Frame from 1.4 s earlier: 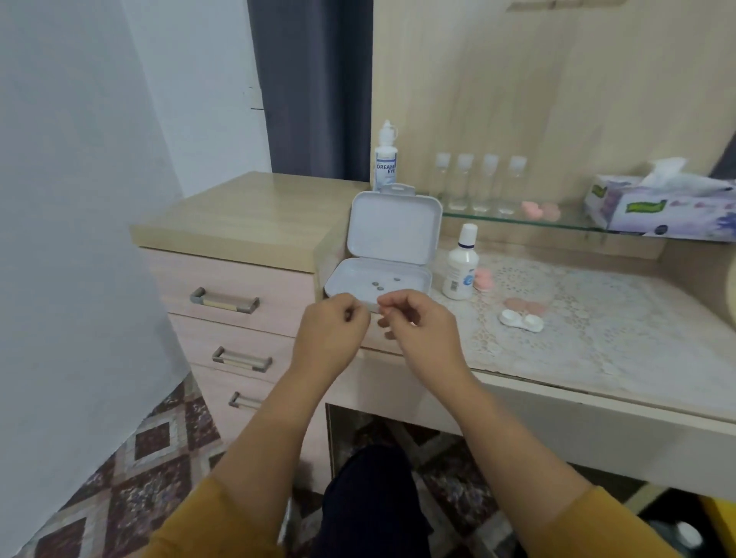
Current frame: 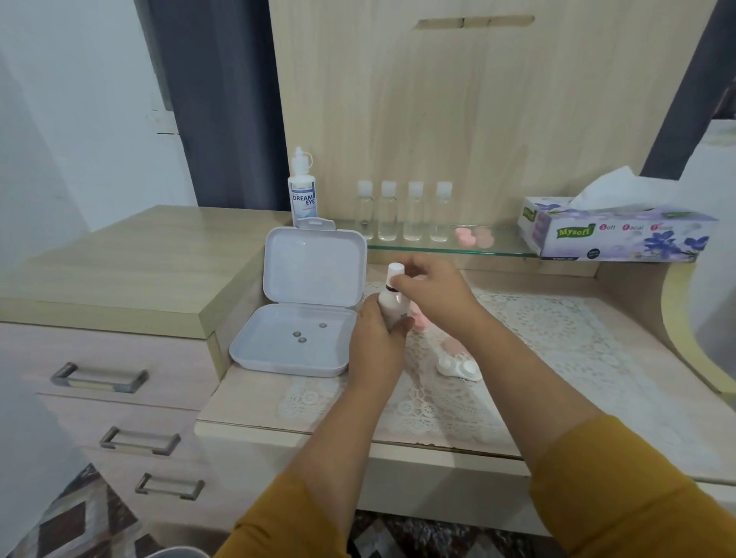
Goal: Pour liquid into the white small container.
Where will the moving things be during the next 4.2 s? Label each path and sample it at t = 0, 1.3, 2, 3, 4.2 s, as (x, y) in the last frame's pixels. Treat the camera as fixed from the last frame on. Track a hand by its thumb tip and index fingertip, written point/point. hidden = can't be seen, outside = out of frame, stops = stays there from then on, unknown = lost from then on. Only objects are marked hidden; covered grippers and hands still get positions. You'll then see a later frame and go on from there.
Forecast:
white solution bottle with blue neck ring: (393, 306) (404, 310) (406, 309) (436, 325) (431, 324)
small white bottle cap: (396, 274) (459, 290) (472, 324) stops
white contact lens case: (459, 367) (459, 367) (459, 367) (484, 335) (480, 341)
left hand: (410, 314)/(394, 299) (419, 321)/(410, 301) (420, 320)/(409, 296) (438, 346)/(431, 300) (420, 341)/(429, 302)
right hand: (389, 279)/(388, 264) (458, 292)/(450, 271) (466, 343)/(476, 343) (491, 344)/(493, 325) (488, 346)/(492, 329)

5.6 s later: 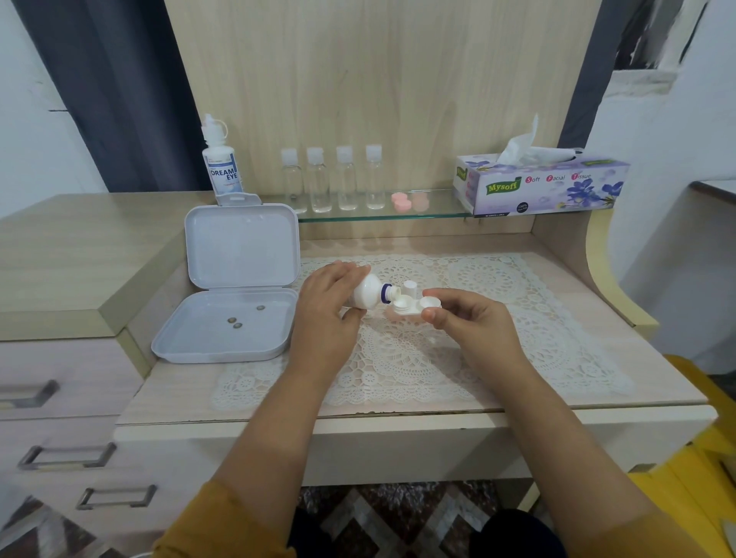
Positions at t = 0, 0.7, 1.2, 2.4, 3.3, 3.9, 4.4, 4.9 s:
white solution bottle with blue neck ring: (366, 291) (365, 291) (366, 291) (381, 281) (395, 281) (395, 281) (379, 277) (337, 284)
left hand: (356, 310)/(365, 271) (355, 309)/(365, 270) (355, 310)/(364, 268) (386, 302)/(389, 260) (388, 297)/(401, 263) (389, 293)/(400, 260) (393, 296)/(387, 259) (357, 291)/(335, 269)

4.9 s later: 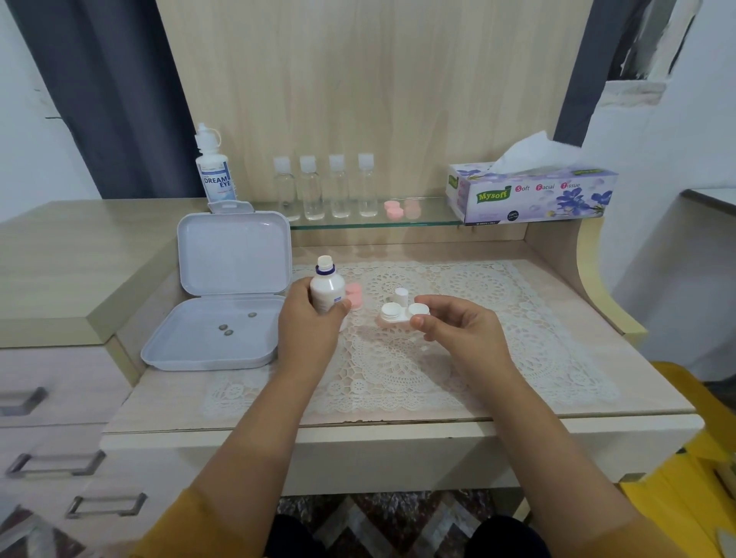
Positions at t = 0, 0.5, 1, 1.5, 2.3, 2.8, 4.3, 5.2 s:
white contact lens case: (405, 312) (402, 314) (394, 325) (386, 320) (385, 321) (385, 321) (386, 322) (390, 324)
peach lens case lid: (406, 324) (406, 324) (406, 324) (406, 324) (409, 303) (397, 318) stops
left hand: (347, 298)/(326, 277) (394, 333)/(383, 298) (390, 337)/(393, 319) (382, 330)/(382, 313) stops
right hand: (414, 319)/(414, 299) (412, 321)/(410, 303) (399, 332)/(399, 312) (443, 314)/(439, 301) (411, 304)/(404, 288) (399, 323)/(388, 305) (395, 323)/(413, 281) (394, 332)/(407, 290)

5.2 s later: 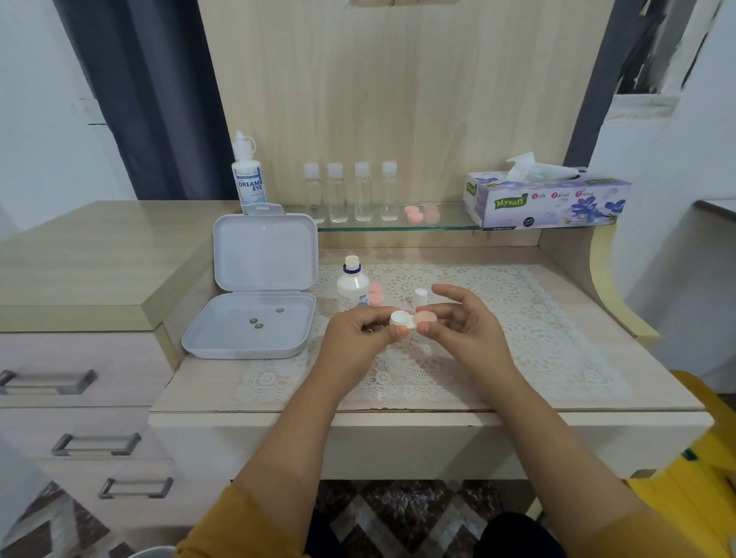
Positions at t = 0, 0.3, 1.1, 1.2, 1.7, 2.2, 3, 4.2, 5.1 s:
white contact lens case: (413, 320) (413, 321) (432, 311) (433, 311) (433, 312) (433, 312) (432, 313) (426, 318) (425, 318)
peach lens case lid: (425, 316) (425, 317) (445, 309) (445, 309) (446, 309) (445, 310) (445, 310) (439, 314) (437, 314)
peach lens case lid: hidden hidden (403, 320) (403, 320) (402, 329) (394, 310) (420, 310) (415, 313) (413, 314)
left hand: (408, 328)/(411, 310) (409, 328)/(413, 309) (399, 322)/(403, 313) (397, 321)/(411, 312) (388, 332)/(398, 313) (401, 306)/(402, 300) (426, 305)/(430, 297) (413, 314)/(410, 280) (421, 321)/(415, 287)
right hand: (417, 328)/(429, 288) (418, 328)/(431, 299) (437, 312)/(451, 286) (438, 313)/(452, 286) (439, 313)/(453, 287) (438, 312)/(453, 286) (438, 312)/(449, 289) (432, 317)/(443, 293) (431, 319)/(442, 294)

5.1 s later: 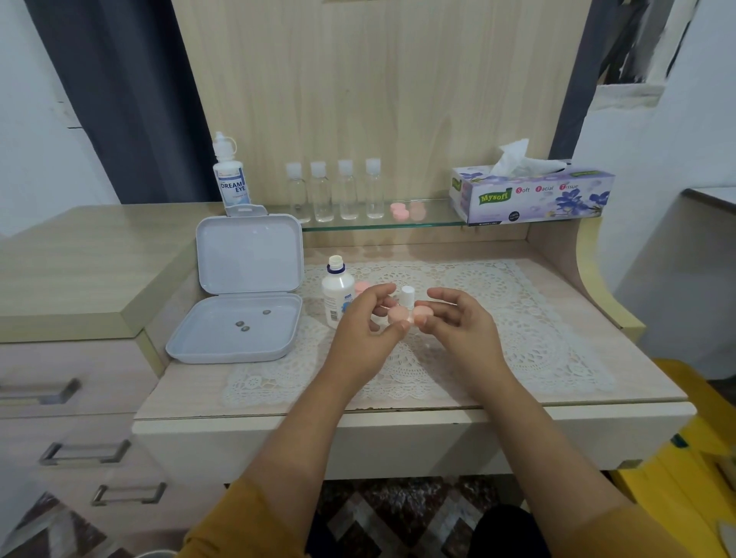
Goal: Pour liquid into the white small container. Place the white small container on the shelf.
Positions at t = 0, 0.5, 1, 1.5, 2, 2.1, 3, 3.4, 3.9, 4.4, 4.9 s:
white contact lens case: (411, 316) (410, 317) (410, 317) (410, 318) (411, 317) (410, 317) (401, 315) (408, 308) (432, 236) (436, 213) (432, 210)
peach lens case lid: (422, 312) (421, 312) (422, 312) (421, 313) (422, 312) (422, 313) (413, 313) (420, 306) (440, 237) (438, 213) (433, 212)
peach lens case lid: (398, 313) (398, 313) (398, 313) (398, 315) (399, 315) (398, 314) (390, 310) (397, 303) (424, 231) (434, 209) (431, 207)
left hand: (406, 319)/(399, 286) (405, 314)/(407, 298) (399, 316)/(397, 284) (402, 317)/(397, 280) (402, 313)/(394, 280) (407, 316)/(394, 279) (392, 313)/(393, 294) (389, 302)/(389, 285) (384, 308)/(390, 287) stops
right hand: (416, 317)/(427, 291) (416, 317)/(424, 292) (417, 317)/(425, 291) (417, 317)/(425, 293) (417, 316)/(426, 291) (416, 316)/(426, 291) (408, 320)/(412, 300) (415, 312)/(418, 299) (435, 239)/(440, 235) (436, 216)/(446, 213) (437, 219)/(440, 208)

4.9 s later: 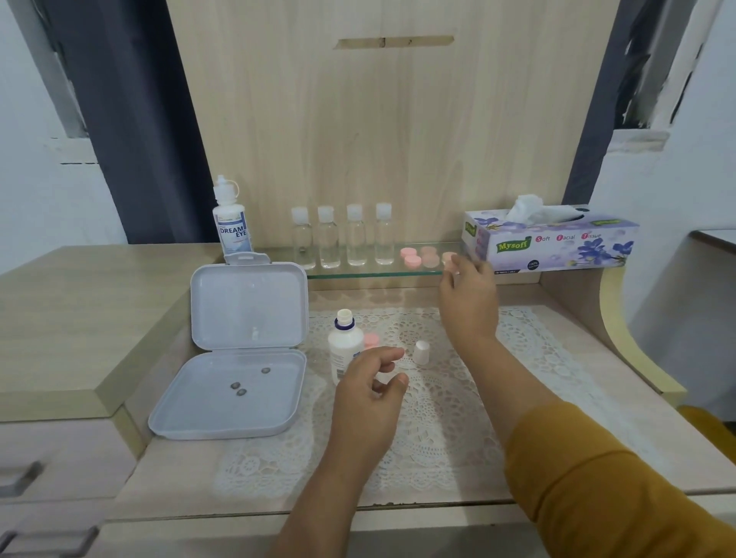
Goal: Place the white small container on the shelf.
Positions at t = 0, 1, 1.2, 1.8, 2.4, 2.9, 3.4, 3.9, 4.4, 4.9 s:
small white bottle cap: (421, 352) (421, 352) (421, 352) (421, 352) (421, 352) (421, 352) (434, 351) (349, 301) stops
left hand: (405, 374)/(411, 349) (405, 375)/(411, 349) (406, 374)/(411, 349) (405, 374)/(412, 350) (404, 375)/(411, 349) (405, 373)/(413, 352) (358, 358)/(332, 341) (364, 358)/(339, 330) (357, 362)/(348, 335) (355, 365)/(346, 333)
right hand: (453, 268)/(455, 256) (439, 263)/(420, 253) (438, 264)/(420, 254) (435, 265)/(418, 248) (456, 270)/(440, 252) (460, 265)/(442, 247) (418, 349)/(414, 331) (352, 300)/(341, 283) (354, 301)/(334, 284) (356, 300)/(333, 287)

